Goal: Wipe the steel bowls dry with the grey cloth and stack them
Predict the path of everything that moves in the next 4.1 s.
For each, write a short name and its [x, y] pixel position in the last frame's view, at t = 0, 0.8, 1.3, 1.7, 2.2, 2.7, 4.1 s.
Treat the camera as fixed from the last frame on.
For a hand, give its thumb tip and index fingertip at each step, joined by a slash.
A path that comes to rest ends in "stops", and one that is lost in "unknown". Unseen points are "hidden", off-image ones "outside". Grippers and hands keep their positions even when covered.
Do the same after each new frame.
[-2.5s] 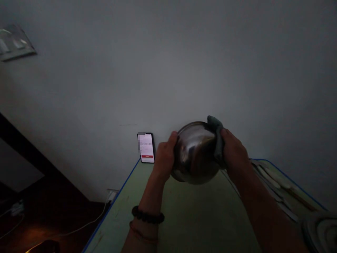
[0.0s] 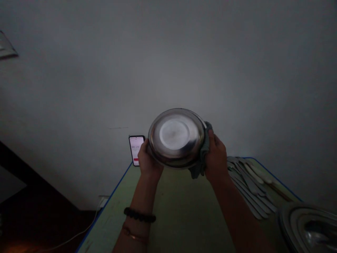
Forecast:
steel bowl: [176, 138] [175, 143] [179, 161] [185, 148] [184, 173] [176, 149] [176, 180]
grey cloth: [203, 151] [199, 156] [206, 154] [210, 155] [196, 159] [201, 146] [184, 176]
left hand: [150, 139]/[156, 135] [145, 140]/[150, 142] [156, 137]/[160, 147] [159, 141]/[164, 141] [172, 142]/[174, 150] [154, 139]/[160, 140] [165, 178]/[167, 169]
right hand: [210, 130]/[199, 132] [207, 133]/[196, 133] [201, 134]/[194, 137] [211, 132]/[202, 136] [190, 145]/[190, 153] [201, 136]/[198, 145] [176, 174]/[180, 165]

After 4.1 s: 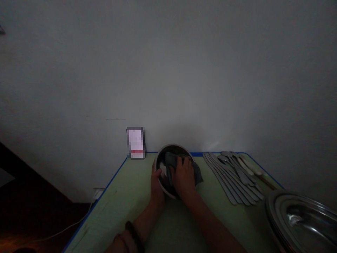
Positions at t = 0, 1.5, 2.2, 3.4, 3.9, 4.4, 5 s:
steel bowl: [173, 170] [170, 170] [163, 151] [205, 181] hidden hidden [212, 195]
grey cloth: [180, 167] [176, 166] [195, 179] hidden [197, 185] stops
stack of steel bowls: [302, 222] [302, 222] [302, 222] outside outside outside [245, 184]
left hand: [162, 168]/[164, 160] [155, 165]/[158, 159] [150, 156]/[143, 137] [184, 163]/[187, 166] unknown
right hand: [173, 165]/[176, 157] [171, 176]/[169, 162] [186, 186]/[186, 173] [273, 204]/[256, 173] [306, 218]/[284, 195] [303, 212]/[286, 204] [273, 160]/[259, 158]

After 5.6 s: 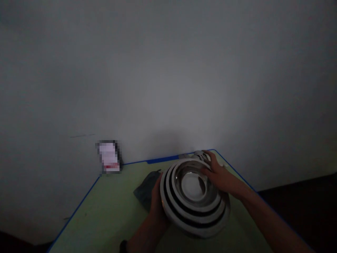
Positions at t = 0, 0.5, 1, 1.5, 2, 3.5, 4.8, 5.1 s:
grey cloth: [146, 189] [146, 189] [146, 189] [146, 189] [153, 184] [149, 189] [146, 194] [146, 195]
stack of steel bowls: [195, 195] [214, 212] [261, 225] [260, 206] stops
left hand: [167, 173]/[178, 174] [182, 180]/[192, 182] [231, 201]/[216, 185] [206, 205]/[206, 188] [142, 193]/[142, 186] [142, 191]/[135, 177] [132, 200]/[136, 189] [121, 205]/[134, 196]
right hand: [202, 168]/[199, 157] [217, 185]/[215, 178] [255, 192]/[252, 186] [214, 189]/[207, 179] [163, 180]/[168, 170] [162, 175]/[158, 174] [166, 209]/[165, 191] [174, 186]/[172, 189]

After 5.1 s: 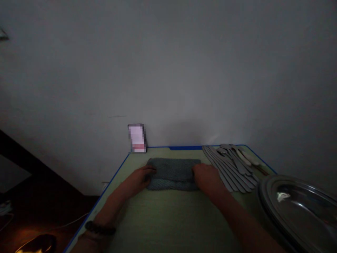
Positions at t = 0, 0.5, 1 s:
grey cloth: [173, 174] [175, 181] [180, 187]
left hand: [148, 179]/[158, 174] [151, 173]/[154, 171] [165, 201]/[161, 192]
right hand: [200, 172]/[196, 175] [203, 163]/[200, 166] [201, 174]/[196, 175]

